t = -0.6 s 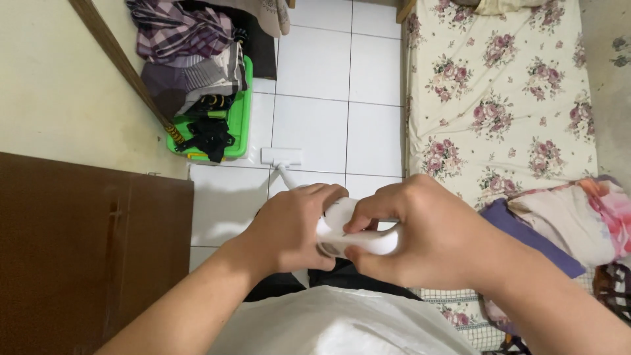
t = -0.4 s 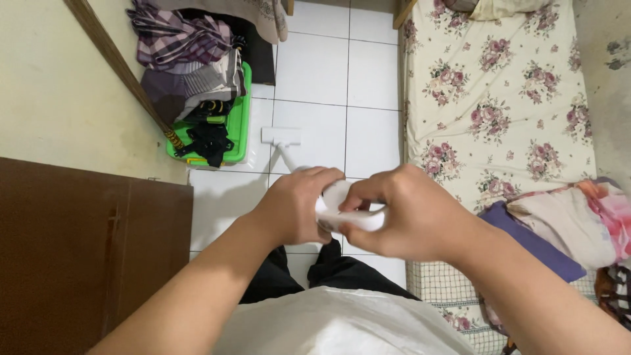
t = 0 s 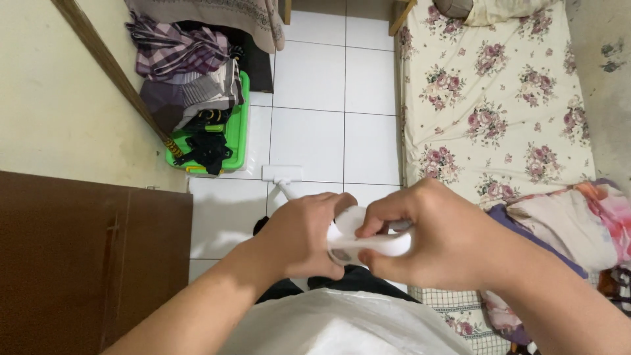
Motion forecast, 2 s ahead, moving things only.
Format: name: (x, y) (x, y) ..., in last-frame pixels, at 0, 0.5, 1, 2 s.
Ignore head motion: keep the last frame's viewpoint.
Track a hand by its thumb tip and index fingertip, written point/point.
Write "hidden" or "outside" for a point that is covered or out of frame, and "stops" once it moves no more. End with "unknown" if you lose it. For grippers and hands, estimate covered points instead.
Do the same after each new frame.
white stick vacuum cleaner: (346, 226) (344, 209) (340, 205) (349, 216)
left hand: (341, 273)/(351, 216) (336, 257)/(352, 195) (335, 248)/(351, 191) (346, 258)/(359, 197)
right hand: (372, 263)/(365, 247) (370, 232)/(356, 216) (361, 236)/(358, 213) (377, 255)/(367, 238)

